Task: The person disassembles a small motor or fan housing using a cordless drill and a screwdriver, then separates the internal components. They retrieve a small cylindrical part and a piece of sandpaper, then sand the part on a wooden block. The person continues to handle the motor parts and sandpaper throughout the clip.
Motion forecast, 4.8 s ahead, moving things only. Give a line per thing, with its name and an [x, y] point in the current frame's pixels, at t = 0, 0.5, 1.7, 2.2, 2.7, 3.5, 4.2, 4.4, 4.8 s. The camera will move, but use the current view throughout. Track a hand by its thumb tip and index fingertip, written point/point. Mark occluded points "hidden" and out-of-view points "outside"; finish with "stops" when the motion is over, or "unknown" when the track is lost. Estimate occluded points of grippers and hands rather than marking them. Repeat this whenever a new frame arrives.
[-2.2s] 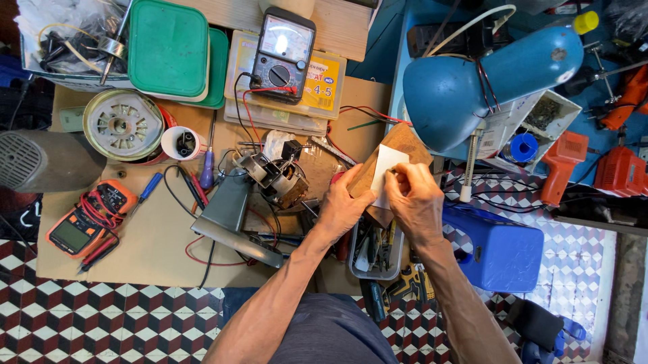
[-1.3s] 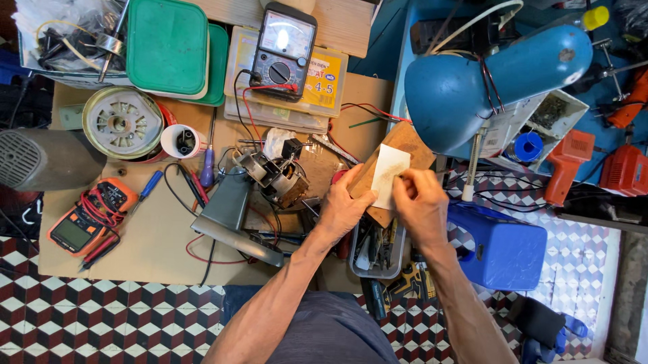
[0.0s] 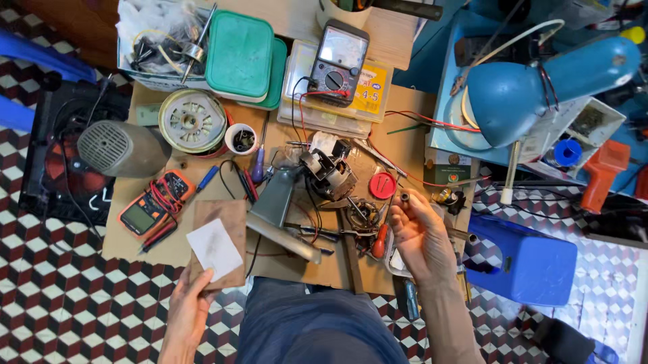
flat wooden block: [219, 244] [241, 190] [249, 198] [249, 198] [249, 198] [249, 198] [239, 192] [234, 195] [287, 219]
white piece of sandpaper: [215, 250] [240, 194] [250, 210] [250, 210] [250, 210] [250, 210] [237, 203] [231, 205] [272, 230]
small cylindrical metal bushing: [405, 198] [420, 221] [494, 183] [493, 179] [504, 181] [453, 206] [391, 243] [388, 245] [448, 267]
left hand: [207, 273]/[201, 255] [231, 214]/[224, 196] [490, 188]/[492, 178] [490, 170]/[485, 178] [483, 179]/[484, 161] [250, 229]/[252, 238] [240, 207]/[227, 200] [232, 212]/[223, 204] [266, 234]/[258, 212]
right hand: [416, 203]/[408, 192] [432, 226]/[425, 220] [510, 189]/[498, 183] [504, 186]/[502, 181] [516, 189]/[514, 186] [464, 207]/[459, 196] [405, 251]/[403, 239] [400, 254]/[397, 241] [461, 275]/[458, 264]

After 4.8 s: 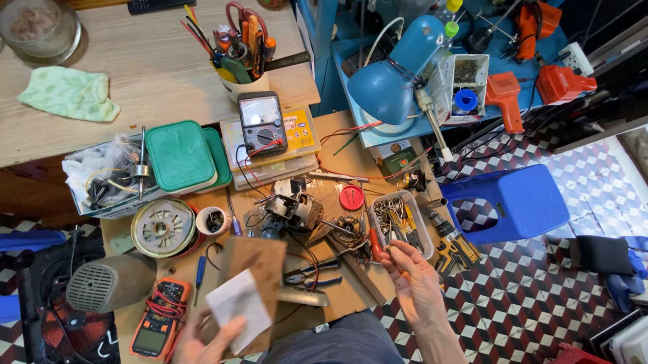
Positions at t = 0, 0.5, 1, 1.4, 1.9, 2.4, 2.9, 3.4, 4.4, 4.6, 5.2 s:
flat wooden block: [248, 291] [373, 168] [364, 171] [364, 172] [361, 173] [363, 170] [367, 166] stops
white piece of sandpaper: [239, 309] [363, 169] [357, 172] [358, 173] [357, 176] [359, 176] [361, 175] [361, 173] [367, 170] stops
small cylindrical metal bushing: [388, 249] [400, 152] [375, 148] [372, 149] [362, 148] [360, 149] [359, 146] [362, 144] [368, 142] hidden hidden
left hand: [233, 316]/[220, 302] [364, 172]/[357, 165] [357, 169]/[351, 165] [354, 162]/[353, 164] [353, 167]/[351, 168] [353, 167]/[352, 170] [357, 165]/[354, 170] [357, 162]/[355, 169] [362, 168]/[356, 167] stops
right hand: [399, 249]/[394, 241] [405, 156]/[402, 151] [383, 147]/[377, 143] [379, 148]/[374, 144] [363, 150]/[364, 143] [363, 151]/[364, 144] [359, 148]/[362, 144] [359, 153]/[361, 148] [364, 151]/[368, 149] stops

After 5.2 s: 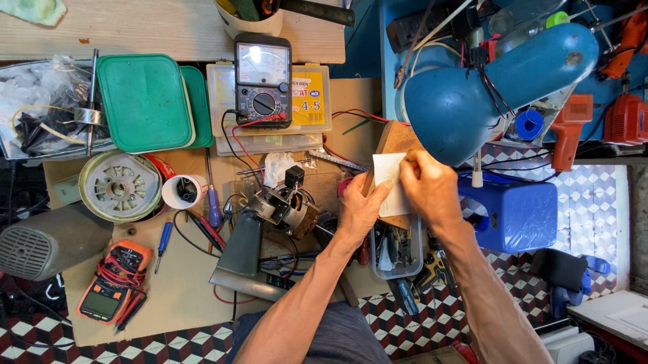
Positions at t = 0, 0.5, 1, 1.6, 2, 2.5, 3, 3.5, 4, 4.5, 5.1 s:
right hand: [401, 165]/[405, 161] [400, 165]/[404, 161] [401, 163]/[407, 162] [397, 168]/[400, 162] [402, 162]/[404, 158] [433, 169]/[424, 161] [435, 169]/[424, 170] [431, 167]/[425, 166] [427, 172]/[427, 163] [427, 171]/[433, 160] [432, 170]/[433, 162]

